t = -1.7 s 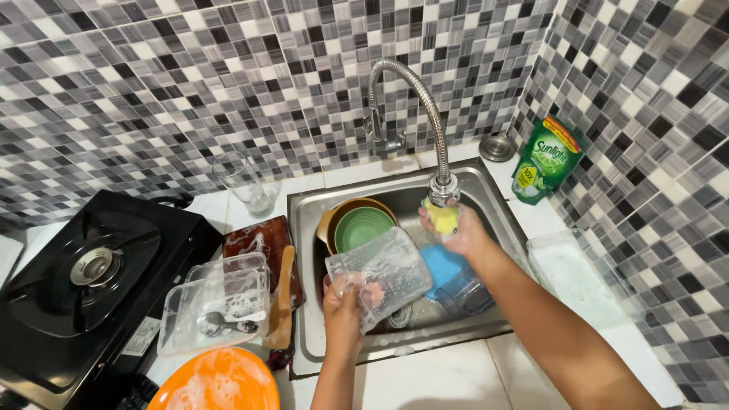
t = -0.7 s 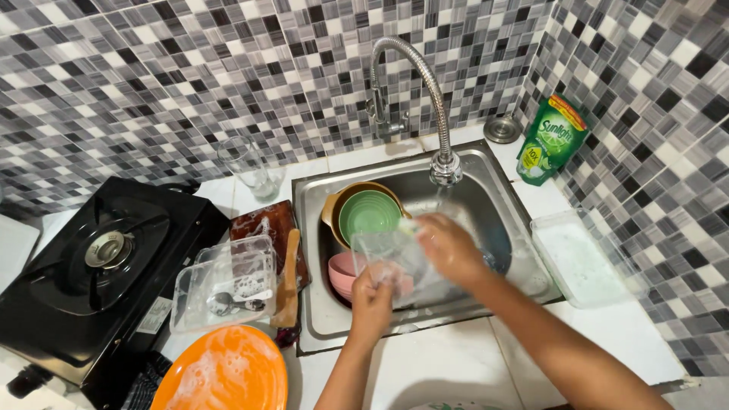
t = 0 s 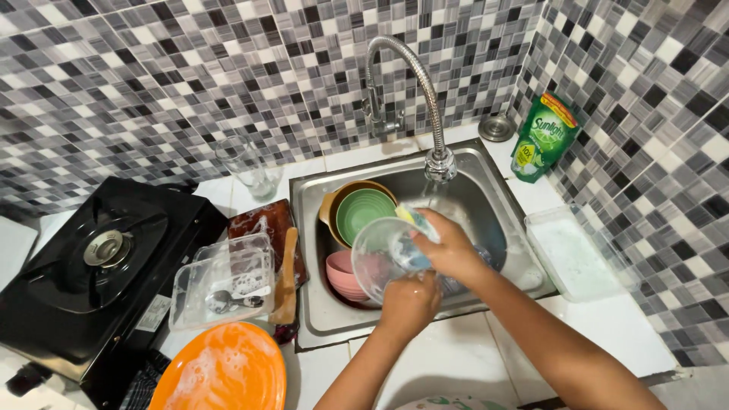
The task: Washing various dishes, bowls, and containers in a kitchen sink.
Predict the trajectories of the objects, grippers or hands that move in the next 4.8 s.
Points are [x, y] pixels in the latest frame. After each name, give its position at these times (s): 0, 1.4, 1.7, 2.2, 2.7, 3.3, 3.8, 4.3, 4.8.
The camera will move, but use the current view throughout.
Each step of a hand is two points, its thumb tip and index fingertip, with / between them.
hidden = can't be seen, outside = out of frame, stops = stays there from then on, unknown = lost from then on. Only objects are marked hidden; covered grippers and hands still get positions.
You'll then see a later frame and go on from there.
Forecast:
clear round plastic container: [393, 259] [414, 232] [400, 222] [401, 222] [401, 230] [399, 240] [390, 251] [372, 240] [376, 246]
yellow and green sponge: [416, 222] hidden [389, 267] [391, 276] [399, 276] [402, 261] [400, 266] [395, 245] [400, 247]
left hand: [437, 286]/[430, 281] [389, 283]/[367, 233] [385, 279]/[359, 225] [369, 266]/[375, 217] [381, 245]/[367, 212] [371, 258]/[374, 226] [356, 248]/[360, 228] [333, 245]/[331, 214] [339, 251]/[338, 222]
right hand: [412, 235]/[415, 212] [406, 263]/[400, 249] [397, 271]/[386, 255] [389, 275]/[380, 251] [403, 283]/[392, 262] [391, 284]/[389, 258] [405, 290]/[395, 282] [434, 191]/[430, 189] [394, 120]/[391, 113]

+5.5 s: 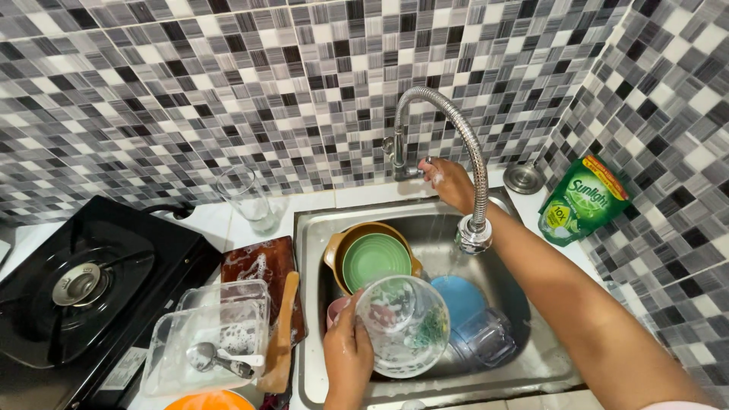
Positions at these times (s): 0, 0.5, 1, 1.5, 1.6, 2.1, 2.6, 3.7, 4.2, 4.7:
clear round plastic container: [400, 325] [403, 322] [408, 318] [416, 323] [413, 324] [453, 346] [441, 313] [433, 340] [440, 309] [439, 322]
yellow and green sponge: [428, 330] [430, 327] [435, 324] [438, 333] [436, 337] [436, 351] [434, 323] [436, 333] [430, 319] [435, 322]
left hand: [356, 323]/[360, 290] [360, 322]/[364, 289] [363, 318]/[367, 285] [379, 322]/[380, 287] [380, 320]/[383, 288] [434, 324]/[451, 299] [412, 342]/[393, 297] [402, 308]/[419, 288] [418, 338]/[391, 299] [408, 345]/[417, 297]
right hand: [423, 166]/[422, 168] [429, 154]/[420, 167] [437, 159]/[424, 160] [459, 238]/[453, 243] [462, 248]/[457, 254] outside/[424, 357] [434, 359]/[423, 349] [449, 364]/[438, 352] [436, 350]/[430, 342] outside/[426, 322]

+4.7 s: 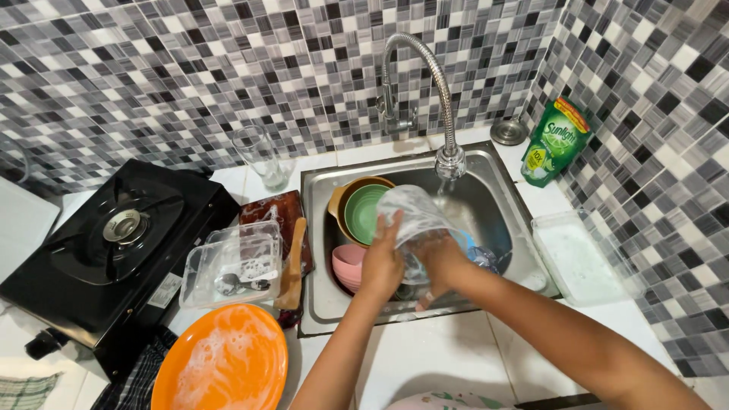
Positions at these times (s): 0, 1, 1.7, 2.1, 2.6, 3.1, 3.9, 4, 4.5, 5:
clear round plastic container: [418, 231] [428, 219] [390, 237] [411, 246] [444, 249] [455, 243] [456, 242] [464, 239] [482, 243] [475, 234]
yellow and green sponge: [416, 234] [423, 235] [448, 190] [424, 201] [480, 222] [501, 219] [465, 230] [451, 237] [463, 229] [479, 218]
left hand: [393, 253]/[399, 211] [413, 255]/[410, 241] [392, 257]/[388, 246] [406, 256]/[405, 235] [448, 275]/[461, 264] [457, 275]/[472, 257] [467, 278]/[480, 260] [466, 271]/[469, 241] [474, 279]/[474, 239] [468, 251]/[458, 223]
right hand: [424, 310]/[411, 240] [435, 259]/[437, 247] [455, 169]/[436, 174] [431, 191]/[421, 194] [471, 214]/[470, 211] [498, 213]/[491, 203] [469, 230]/[463, 210] [453, 248]/[445, 225] [460, 226]/[453, 205] [495, 233]/[492, 209]

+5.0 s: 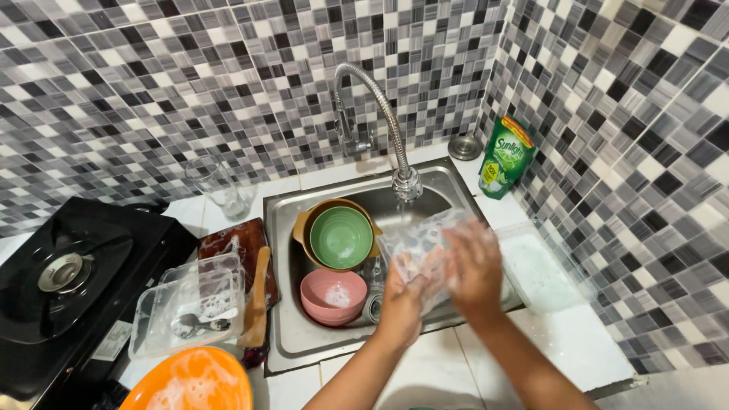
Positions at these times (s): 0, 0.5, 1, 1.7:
clear round plastic container: [433, 255] [447, 257] [437, 277] [437, 275]
yellow and green sponge: [435, 240] [449, 229] [461, 219] [460, 232]
left hand: [427, 273]/[417, 245] [396, 260]/[410, 255] [396, 264]/[397, 263] [416, 281]/[411, 279]
right hand: [451, 254]/[446, 231] [448, 273]/[448, 252] [467, 229]/[458, 216] [469, 234]/[466, 235]

